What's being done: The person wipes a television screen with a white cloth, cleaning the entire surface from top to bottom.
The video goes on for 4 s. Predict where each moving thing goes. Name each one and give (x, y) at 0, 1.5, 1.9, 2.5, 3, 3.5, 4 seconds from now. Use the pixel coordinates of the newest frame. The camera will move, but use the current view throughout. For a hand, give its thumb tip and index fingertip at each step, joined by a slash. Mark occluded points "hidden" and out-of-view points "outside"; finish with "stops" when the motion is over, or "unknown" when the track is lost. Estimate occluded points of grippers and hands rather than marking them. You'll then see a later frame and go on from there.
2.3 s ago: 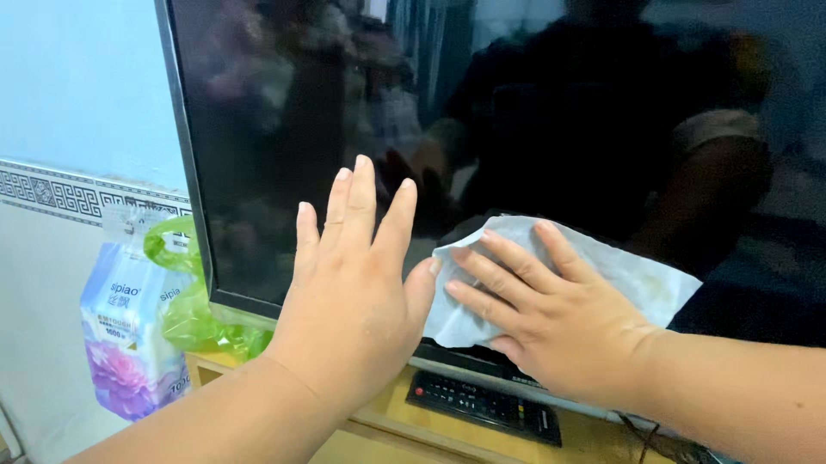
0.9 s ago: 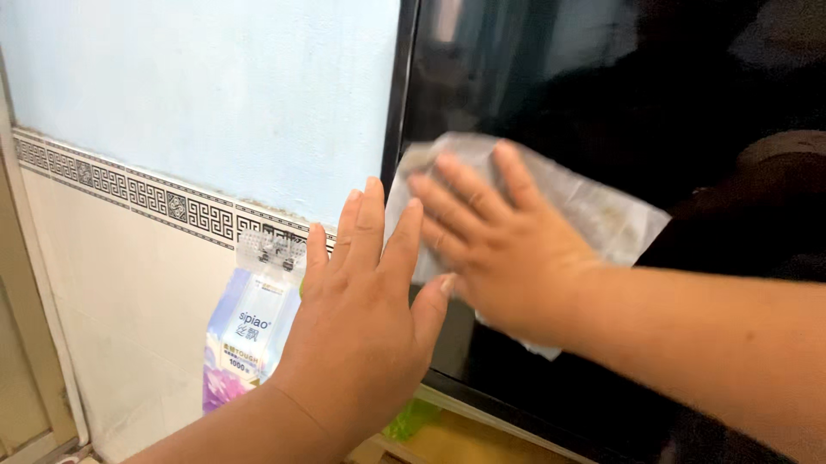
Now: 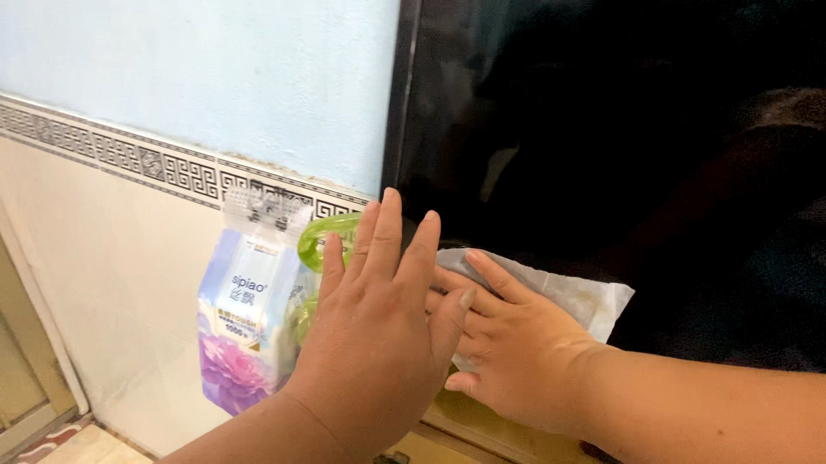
white cleaning cloth: (536, 299) (638, 224) (588, 127) (540, 222) (537, 98) (501, 115) (496, 231)
left hand: (458, 294)/(422, 221) (539, 303)/(490, 202) (488, 258)/(427, 157) (452, 215)/(393, 119) (427, 188)/(350, 94) (418, 195)/(345, 104) (420, 243)/(356, 155)
right hand: (439, 390)/(408, 310) (537, 304)/(522, 204) (484, 203)/(489, 77) (453, 323)/(424, 223) (426, 182)/(406, 57) (406, 198)/(369, 76) (398, 315)/(376, 220)

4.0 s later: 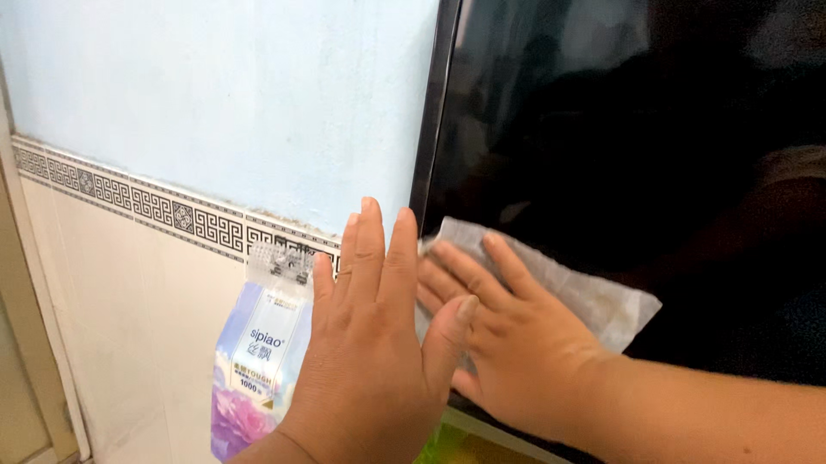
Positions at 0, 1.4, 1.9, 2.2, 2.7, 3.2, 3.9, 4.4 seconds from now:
white cleaning cloth: (529, 290) (552, 327) (566, 351) (579, 358) (616, 362) (753, 375) outside outside
left hand: (459, 306)/(396, 219) (502, 338)/(445, 248) (519, 357)/(464, 261) (526, 369)/(470, 274) (567, 367)/(509, 271) (655, 381)/(593, 274) (772, 365)/(693, 240) outside
right hand: (432, 373)/(411, 277) (443, 419)/(416, 329) (469, 437)/(444, 351) (481, 449)/(459, 353) (523, 461)/(493, 357) outside/(646, 359) (817, 198)/outside outside

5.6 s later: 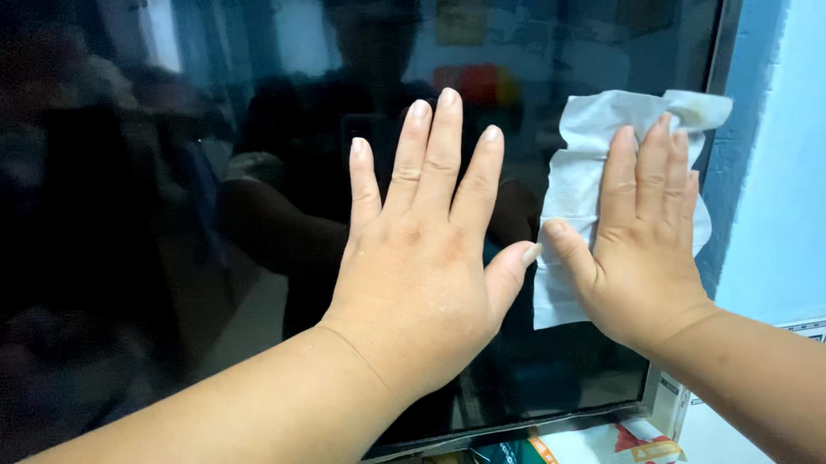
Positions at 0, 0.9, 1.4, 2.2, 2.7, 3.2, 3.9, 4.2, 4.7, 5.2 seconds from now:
white cleaning cloth: (613, 200) (317, 266) (261, 282) (116, 332) outside (3, 242) (298, 215) (293, 314) (189, 396) (19, 463)
left hand: (527, 254)/(490, 133) (376, 373)/(344, 253) (286, 323)/(244, 211) (232, 358)/(182, 272) outside (98, 228)/outside (384, 250)/(367, 155) (371, 348)/(384, 275) (252, 422)/(260, 328) (96, 445)/(39, 373)
right hand: (552, 227)/(631, 133) (257, 355)/(263, 246) (248, 391)/(230, 279) (217, 442)/(166, 337) (231, 418)/(186, 313) (256, 355)/(224, 247) (339, 319)/(353, 205) (307, 354)/(314, 239) (192, 432)/(189, 306) outside/(73, 371)

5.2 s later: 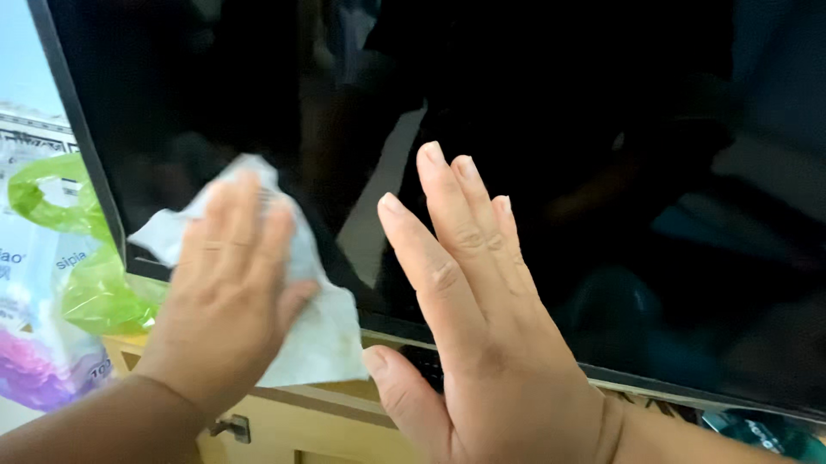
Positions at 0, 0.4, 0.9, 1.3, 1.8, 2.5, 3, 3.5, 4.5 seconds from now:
white cleaning cloth: (258, 277) (230, 270) (359, 227) (447, 235) (460, 239) (470, 178) (412, 118) (399, 79) outside
left hand: (309, 284)/(277, 204) (253, 253)/(169, 215) (404, 219)/(312, 148) (493, 220)/(408, 140) (507, 239)/(427, 145) (533, 244)/(533, 122) (447, 156)/(425, 12) (432, 105)/outside outside
right hand: (377, 356)/(393, 207) (395, 366)/(414, 214) (506, 364)/(549, 204) (586, 361)/(640, 203) (595, 358)/(644, 201) (569, 311)/(598, 160) (512, 202)/(551, 51) (540, 141)/outside (636, 79)/outside

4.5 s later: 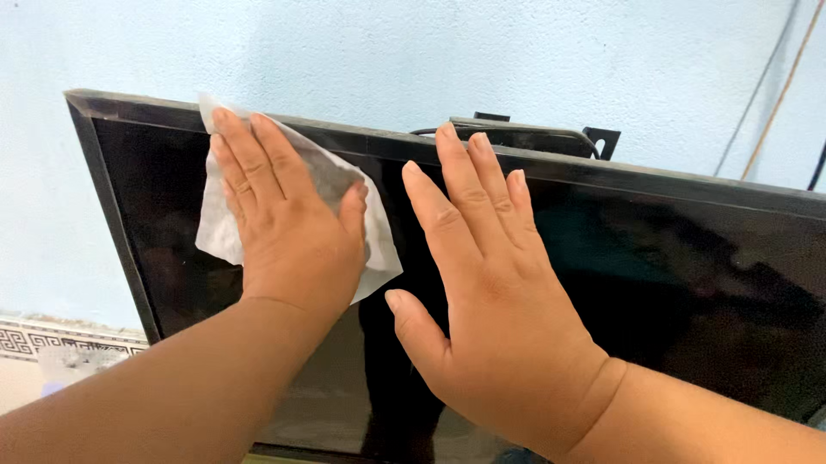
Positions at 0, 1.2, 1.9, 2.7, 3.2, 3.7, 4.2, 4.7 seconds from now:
white cleaning cloth: (299, 204) (290, 208) (328, 187) (196, 136) (201, 133) (357, 129) (499, 140) (697, 184)
left hand: (357, 191)/(250, 122) (326, 178)/(340, 149) (213, 118)/(211, 113) (21, 214)/(32, 171) (135, 178)/(124, 121) (314, 144)/(296, 97) (468, 166)/(446, 99) (647, 203)/(638, 125)
right hand: (395, 300)/(415, 173) (271, 317)/(305, 184) (290, 237)/(331, 165) (163, 196)/(150, 122) (234, 197)/(190, 131) (365, 202)/(337, 160) (524, 201)/(489, 130) (715, 221)/(662, 164)

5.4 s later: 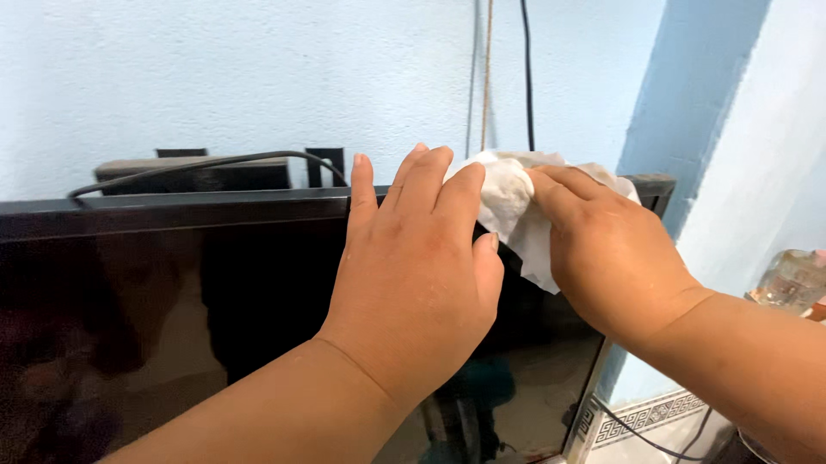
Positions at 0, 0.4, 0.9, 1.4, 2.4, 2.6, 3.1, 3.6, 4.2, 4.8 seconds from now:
white cleaning cloth: (542, 206) (619, 207) (627, 192) (639, 208) (573, 355) (605, 370) (609, 296) (437, 256) (426, 262) (437, 262)
left hand: (491, 253)/(469, 173) (533, 255)/(510, 179) (518, 256)/(494, 179) (544, 262)/(520, 186) (518, 298)/(511, 277) (576, 324)/(557, 285) (483, 298)/(491, 276) (413, 293)/(431, 286) (382, 286)/(384, 266) (381, 322)/(375, 253)
right hand: (562, 218)/(525, 182) (654, 216)/(619, 186) (662, 194)/(642, 184) (684, 189)/(676, 197) (608, 342)/(591, 351) (603, 320)/(550, 358) (619, 293)/(612, 290) (383, 369)/(373, 309) (406, 364)/(393, 281) (416, 362)/(443, 253)

